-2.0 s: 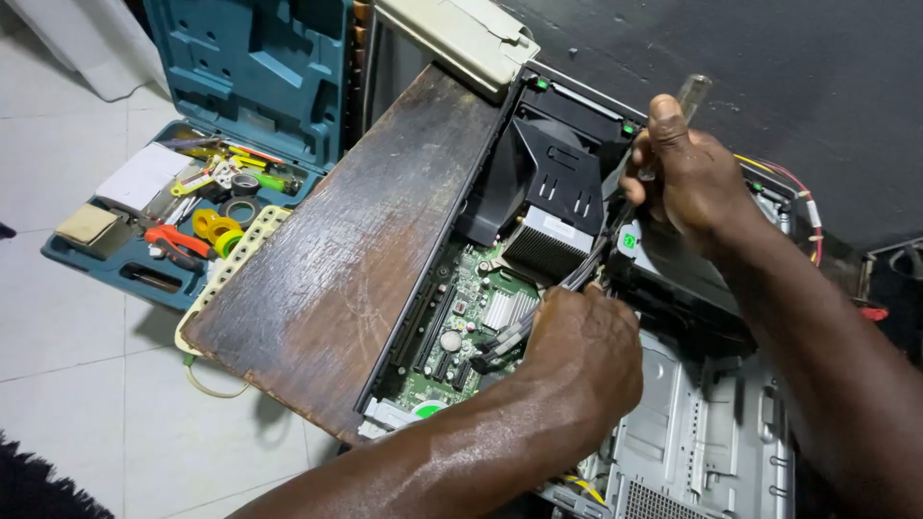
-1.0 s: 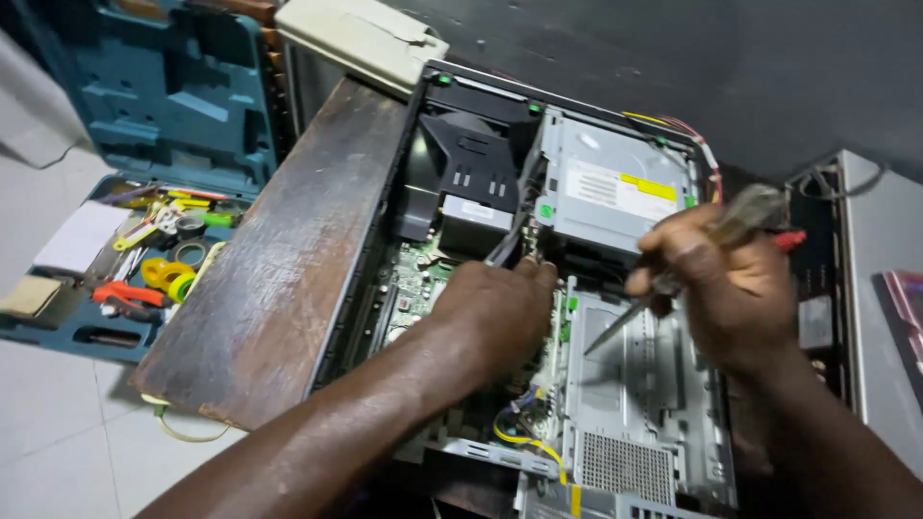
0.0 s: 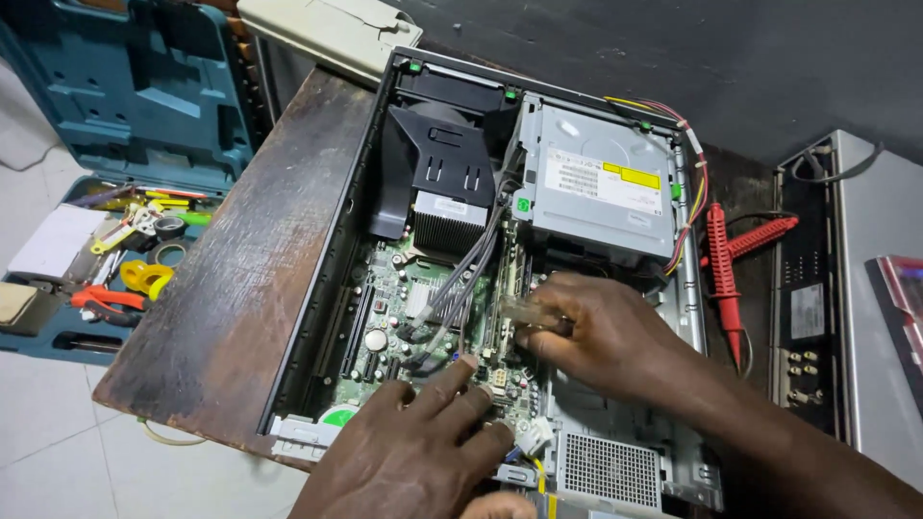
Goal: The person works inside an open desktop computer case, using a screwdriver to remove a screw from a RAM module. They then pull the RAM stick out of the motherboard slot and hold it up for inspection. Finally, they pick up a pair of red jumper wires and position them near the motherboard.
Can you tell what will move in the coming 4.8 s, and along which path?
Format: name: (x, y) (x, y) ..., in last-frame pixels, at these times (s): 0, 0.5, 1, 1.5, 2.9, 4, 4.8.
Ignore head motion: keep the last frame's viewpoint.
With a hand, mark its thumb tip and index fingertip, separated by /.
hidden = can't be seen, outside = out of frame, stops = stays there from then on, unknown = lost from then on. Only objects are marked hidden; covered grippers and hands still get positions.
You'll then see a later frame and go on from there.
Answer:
clear-handled screwdriver: (548, 320) (522, 342) (526, 319) (536, 326) (532, 335) (547, 314) (517, 290)
left hand: (530, 498)/(509, 437) (520, 501)/(501, 430) (511, 499)/(491, 435) (510, 487)/(495, 443) (504, 471)/(493, 432) (502, 493)/(488, 431) (504, 492)/(493, 411)
right hand: (529, 341)/(526, 332) (510, 360)/(503, 329) (496, 349)/(503, 295) (510, 359)/(498, 271) (515, 363)/(504, 260) (517, 345)/(528, 305) (528, 287)/(509, 287)

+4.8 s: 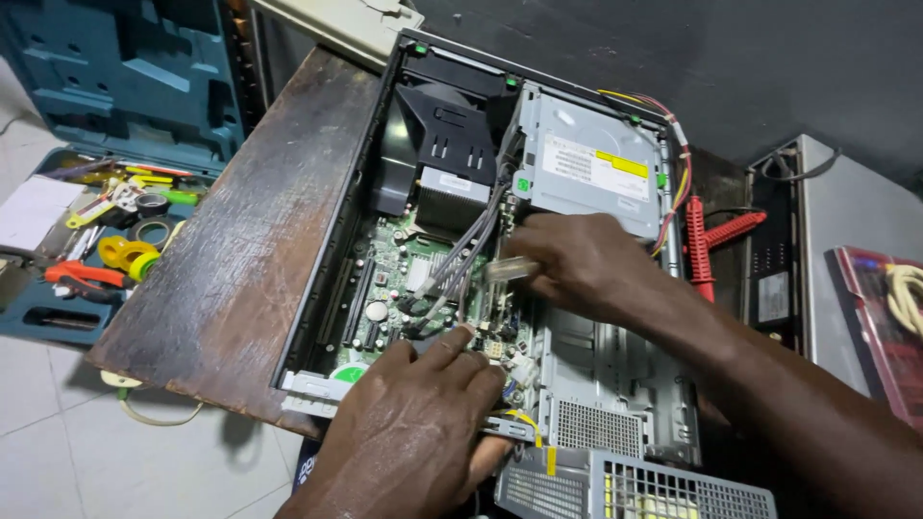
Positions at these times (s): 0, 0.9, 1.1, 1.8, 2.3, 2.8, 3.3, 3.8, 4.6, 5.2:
clear-handled screwdriver: (519, 268) (556, 298) (552, 332) (555, 300) (601, 252) (702, 267) (752, 252) (762, 245) (761, 248) (746, 247)
left hand: (507, 453)/(496, 379) (508, 454)/(490, 383) (503, 454)/(492, 385) (513, 452)/(498, 382) (511, 457)/(492, 393) (541, 416)/(488, 403) (453, 385)/(446, 331) (478, 280)/(445, 282) (474, 270)/(456, 252) (452, 402)/(466, 399)
right hand: (530, 266)/(511, 266) (550, 303)/(521, 268) (578, 328)/(518, 282) (575, 304)/(526, 253) (559, 246)/(537, 227) (766, 236)/(653, 243) (823, 215)/(720, 242) (790, 212)/(737, 228) (783, 213)/(738, 230) (767, 215)/(727, 237)

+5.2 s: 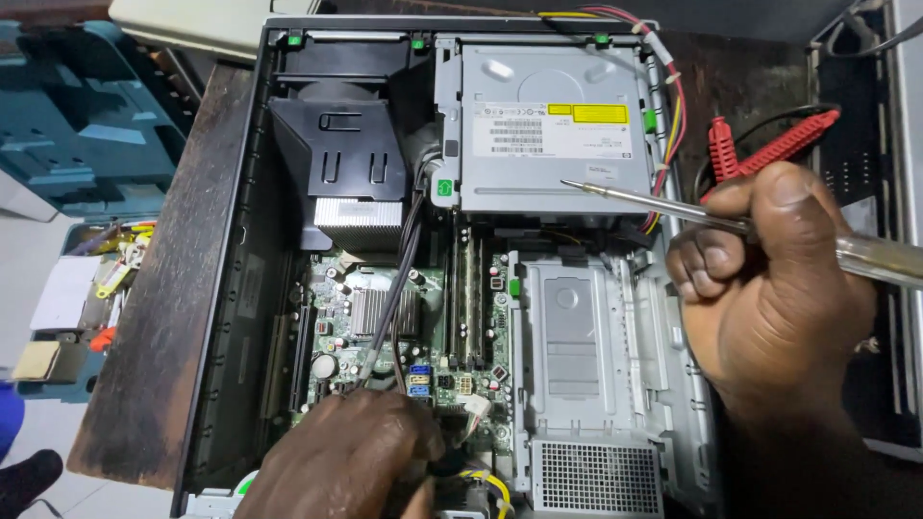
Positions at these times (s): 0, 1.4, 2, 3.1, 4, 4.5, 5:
clear-handled screwdriver: (753, 231) (737, 227) (728, 238) (709, 253) (665, 269) (639, 268) (644, 259)
right hand: (779, 178)/(724, 214) (770, 185)/(728, 216) (761, 196)/(724, 227) (724, 197)/(706, 228) (640, 270)/(653, 244) (644, 260)/(633, 252) (652, 251)/(645, 245)

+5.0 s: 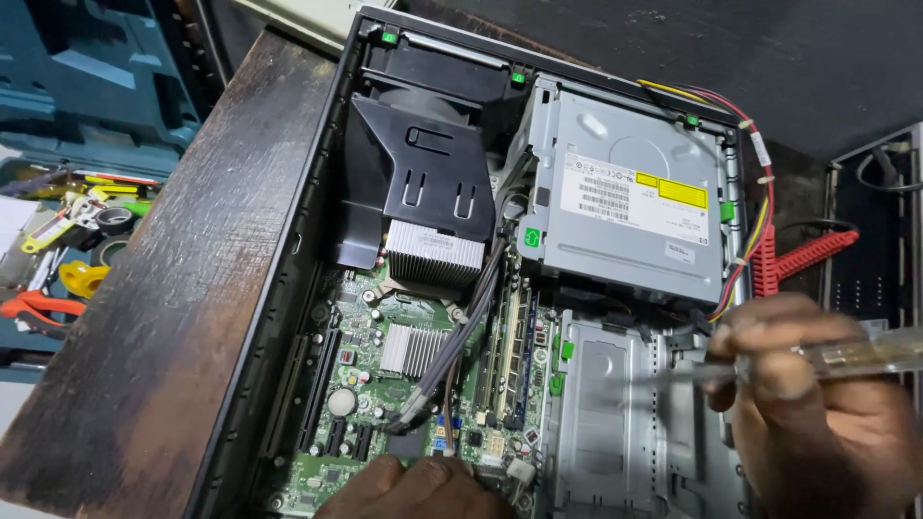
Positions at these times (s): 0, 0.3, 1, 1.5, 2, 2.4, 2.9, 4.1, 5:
clear-handled screwdriver: (753, 368) (759, 362) (551, 325) (567, 324) (553, 314) (543, 327) (525, 330) (517, 339) (536, 325)
left hand: (493, 502)/outside outside (502, 492)/(437, 461) (469, 454)/(452, 390) (420, 431)/(438, 372) (429, 431)/(437, 391) (424, 430)/(435, 384) (428, 443)/(429, 416) (422, 440)/(440, 374)
right hand: (771, 365)/(749, 351) (841, 371)/(783, 308) (540, 337)/(561, 246) (574, 293)/(627, 257) (543, 307)/(587, 261) (534, 314)/(580, 265) (514, 313)/(552, 237) (521, 322)/(546, 248) (526, 296)/(569, 225)

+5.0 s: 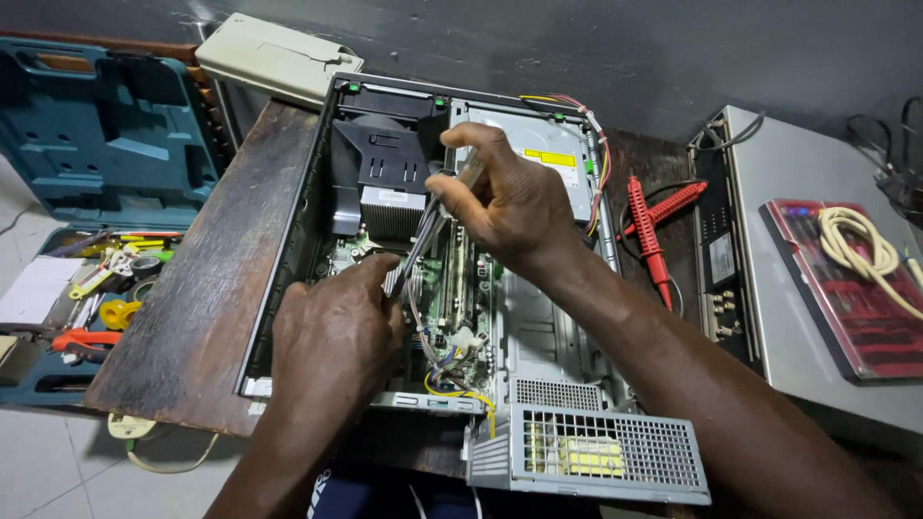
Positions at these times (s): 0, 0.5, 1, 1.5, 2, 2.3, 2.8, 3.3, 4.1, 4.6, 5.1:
clear-handled screwdriver: (444, 202) (452, 203) (453, 205) (452, 206) (447, 215) (441, 212) (443, 210) (450, 204) (620, 191) (623, 235) (606, 252)
left hand: (393, 301)/(402, 267) (393, 304)/(400, 265) (395, 303)/(401, 266) (396, 302)/(403, 264) (400, 302)/(405, 259) (398, 302)/(400, 259) (395, 306)/(403, 257) (405, 311)/(393, 253) (412, 312)/(396, 254) (418, 316)/(420, 247) (414, 274)/(428, 231)
right hand: (435, 185)/(447, 139) (456, 180)/(465, 139) (463, 180)/(468, 141) (466, 186)/(458, 137) (439, 194)/(447, 158) (451, 196)/(444, 143) (451, 191)/(449, 140) (457, 182)/(467, 160) (650, 212)/(684, 205) (685, 222)/(657, 215) (661, 237)/(645, 232)

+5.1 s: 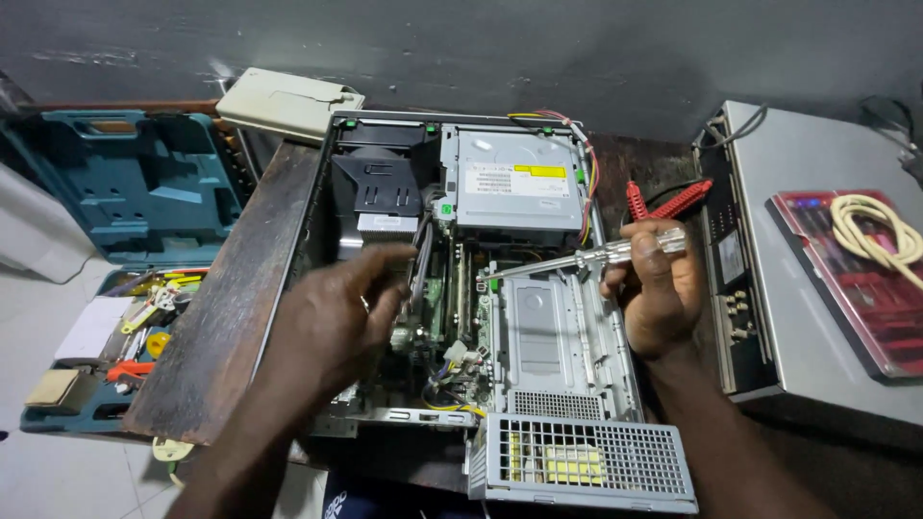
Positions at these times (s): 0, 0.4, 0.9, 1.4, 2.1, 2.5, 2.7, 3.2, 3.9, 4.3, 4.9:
left hand: (401, 291)/(413, 250) (348, 252)/(354, 224) (346, 255)/(360, 240) (355, 261)/(354, 261) stops

